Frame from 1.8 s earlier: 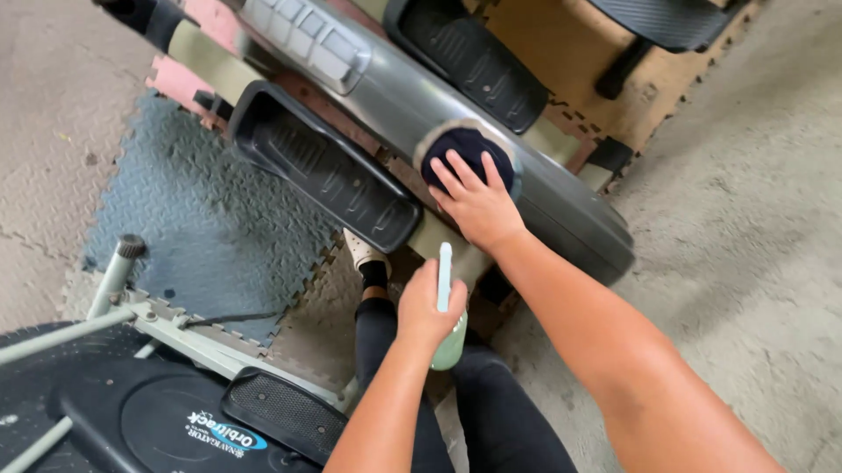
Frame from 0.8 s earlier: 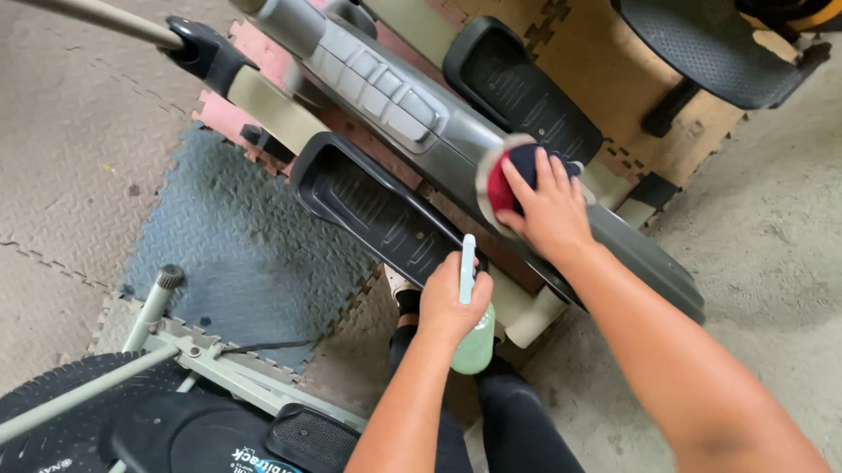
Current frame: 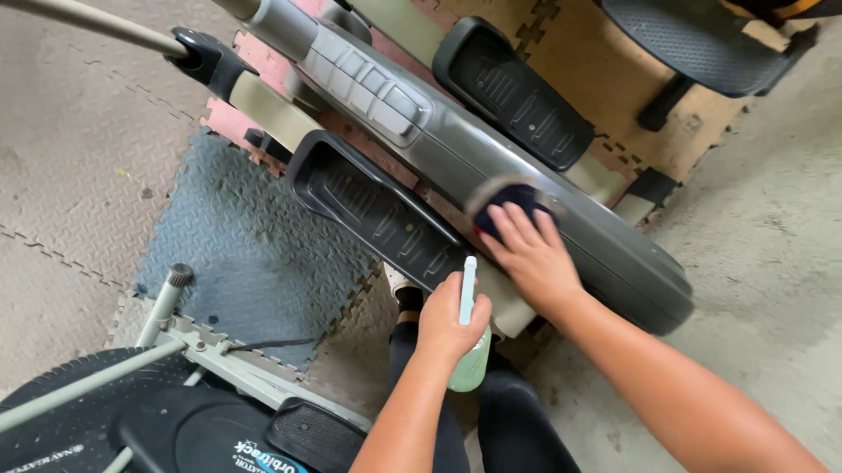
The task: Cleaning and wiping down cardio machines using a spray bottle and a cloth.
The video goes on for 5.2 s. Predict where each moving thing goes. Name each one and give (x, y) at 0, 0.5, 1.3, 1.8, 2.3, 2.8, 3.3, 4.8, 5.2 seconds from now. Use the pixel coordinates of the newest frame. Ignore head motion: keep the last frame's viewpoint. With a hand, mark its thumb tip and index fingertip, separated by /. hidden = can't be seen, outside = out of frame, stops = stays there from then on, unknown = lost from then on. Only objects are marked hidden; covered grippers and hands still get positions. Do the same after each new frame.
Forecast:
green spray bottle: (467, 344) (501, 377) (487, 404) (474, 409) (396, 399) (377, 386) (388, 379) (390, 358) (405, 374)
navy and red cleaning cloth: (510, 214) (534, 200) (489, 274) (512, 288) (434, 284) (375, 243) (390, 246) (412, 223) (408, 265)
left hand: (482, 295)/(472, 282) (514, 329)/(499, 323) (494, 360)/(482, 348) (489, 369)/(482, 354) (406, 359)/(398, 352) (382, 350)/(375, 344) (393, 341)/(389, 334) (397, 327)/(388, 316) (400, 335)/(392, 327)
right hand: (508, 263)/(487, 234) (514, 224)/(526, 194) (468, 301)/(484, 258) (484, 310)/(501, 280) (423, 307)/(411, 279) (374, 273)/(352, 243) (384, 267)/(377, 235) (422, 239)/(417, 196) (412, 296)/(398, 252)

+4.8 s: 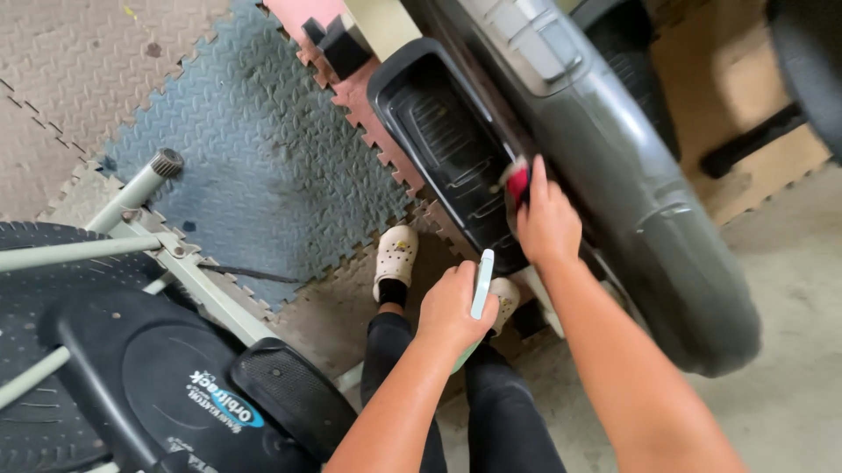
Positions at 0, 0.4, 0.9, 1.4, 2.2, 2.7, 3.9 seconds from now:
green spray bottle: (470, 328) (485, 351) (414, 290) (403, 278) (414, 283) (410, 283) (407, 270)
navy and red cleaning cloth: (520, 187) (525, 231) (428, 111) (423, 118) (450, 183) (413, 103) (471, 125)
left hand: (489, 295)/(476, 281) (494, 306)/(481, 294) (419, 255)/(411, 242) (411, 243)/(405, 233) (421, 246)/(415, 236) (419, 246)/(415, 233) (417, 233)/(414, 222)
right hand: (522, 207)/(542, 157) (508, 267)/(527, 212) (424, 133)/(425, 92) (434, 131)/(412, 131) (463, 215)/(436, 197) (417, 133)/(403, 89) (487, 154)/(471, 136)

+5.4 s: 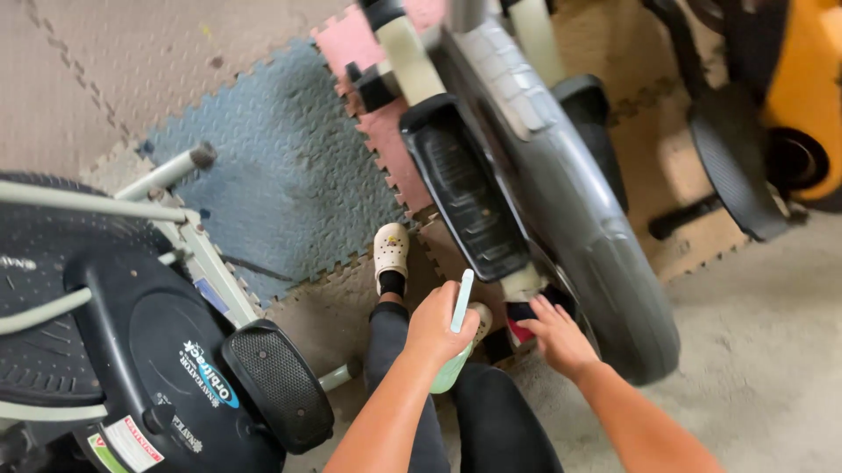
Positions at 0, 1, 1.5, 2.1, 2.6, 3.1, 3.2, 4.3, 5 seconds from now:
green spray bottle: (450, 351) (509, 230) (464, 138) (485, 137) (486, 127) (512, 155) (528, 170) (652, 368) (671, 354)
navy and red cleaning cloth: (529, 319) (568, 137) (497, 48) (545, 97) (506, 29) (615, 183) (642, 240) (652, 369) (676, 323)
left hand: (469, 312)/(458, 305) (529, 204)/(523, 190) (482, 114)/(476, 107) (504, 115)/(499, 109) (504, 111)/(501, 103) (534, 142)/(531, 135) (553, 158)/(550, 153) (673, 361)/(667, 349) (689, 333)/(682, 319)
right hand: (542, 336)/(523, 324) (544, 162)/(542, 132) (481, 66)/(470, 58) (526, 129)/(520, 102) (505, 28)/(507, 21) (612, 194)/(621, 184) (638, 252)/(644, 242) (655, 372)/(651, 368) (676, 329)/(676, 325)

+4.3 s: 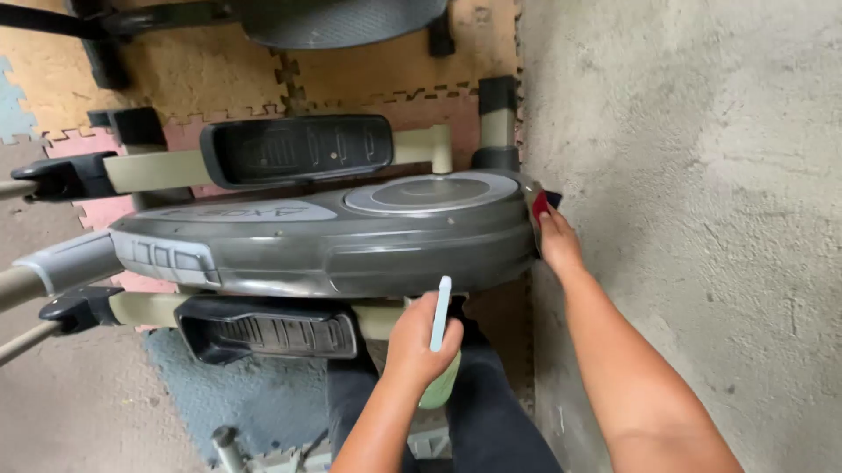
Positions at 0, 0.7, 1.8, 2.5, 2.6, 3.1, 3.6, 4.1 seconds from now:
green spray bottle: (437, 363) (417, 357) (295, 182) (167, 238) (132, 238) (149, 198) (158, 203) (160, 204)
navy and red cleaning cloth: (543, 210) (479, 197) (313, 133) (227, 157) (229, 150) (304, 151) (230, 147) (237, 150)
left hand: (452, 321)/(446, 306) (417, 309)/(409, 292) (247, 158)/(255, 161) (130, 223)/(135, 210) (109, 210)/(117, 198) (196, 180)/(203, 178) (206, 191)/(211, 188) (203, 193)/(209, 194)
right hand: (544, 213)/(546, 204) (482, 207)/(485, 193) (320, 129)/(318, 121) (255, 169)/(230, 172) (247, 153)/(221, 143) (327, 159)/(297, 164) (240, 164)/(211, 149) (249, 162)/(222, 150)

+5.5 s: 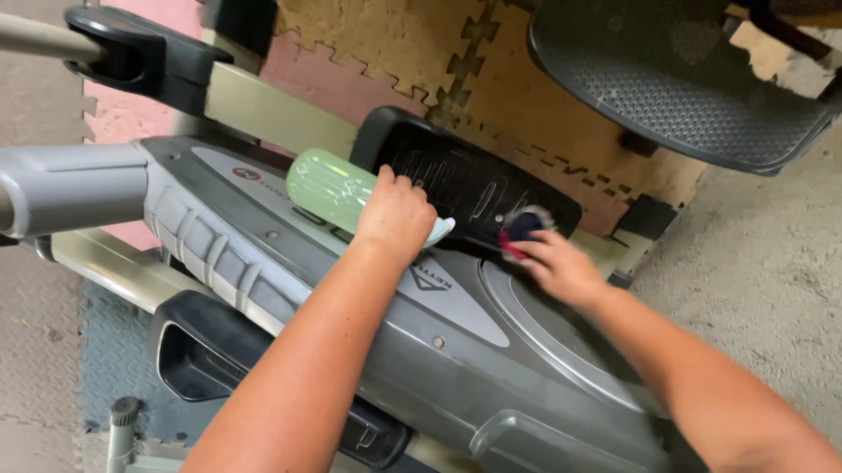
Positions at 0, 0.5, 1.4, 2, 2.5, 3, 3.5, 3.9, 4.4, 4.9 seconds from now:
green spray bottle: (349, 197) (337, 211) (453, 288) outside (347, 458) (224, 258) (225, 231) (286, 223) (212, 261) (200, 265)
navy and red cleaning cloth: (525, 233) (505, 236) (635, 338) (695, 408) (499, 322) (355, 122) (369, 114) (518, 168) (322, 126) (296, 126)
left hand: (413, 221)/(411, 217) (407, 241)/(405, 233) (525, 332)/(515, 319) outside/(541, 452) (457, 405)/(452, 372) (326, 215)/(331, 208) (326, 200)/(331, 196) (375, 196)/(367, 186) (239, 207)/(218, 204) (218, 212)/(202, 219)
right hand: (528, 264)/(516, 244) (516, 265)/(503, 241) (614, 345)/(619, 330) (703, 438)/(688, 400) (508, 323)/(489, 304) (365, 169)/(346, 138) (367, 163)/(347, 132) (508, 196)/(518, 159) (315, 156)/(307, 141) (299, 138)/(274, 123)

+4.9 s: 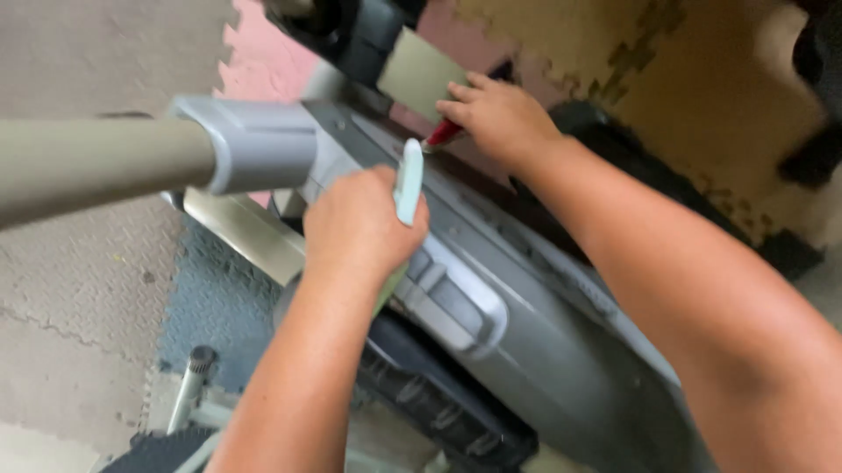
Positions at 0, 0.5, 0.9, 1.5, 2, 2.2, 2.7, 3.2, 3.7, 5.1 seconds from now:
green spray bottle: (388, 256) (346, 262) (354, 279) outside outside outside hidden hidden hidden hidden
navy and red cleaning cloth: (467, 112) (464, 105) (513, 186) (543, 327) (773, 461) outside hidden hidden hidden hidden
left hand: (418, 203)/(392, 206) (420, 210)/(398, 206) (417, 234)/(398, 224) outside outside unknown
right hand: (469, 125)/(442, 105) (481, 160)/(453, 128) (503, 196)/(507, 198) (521, 400)/(495, 350) outside/(773, 456) outside unknown

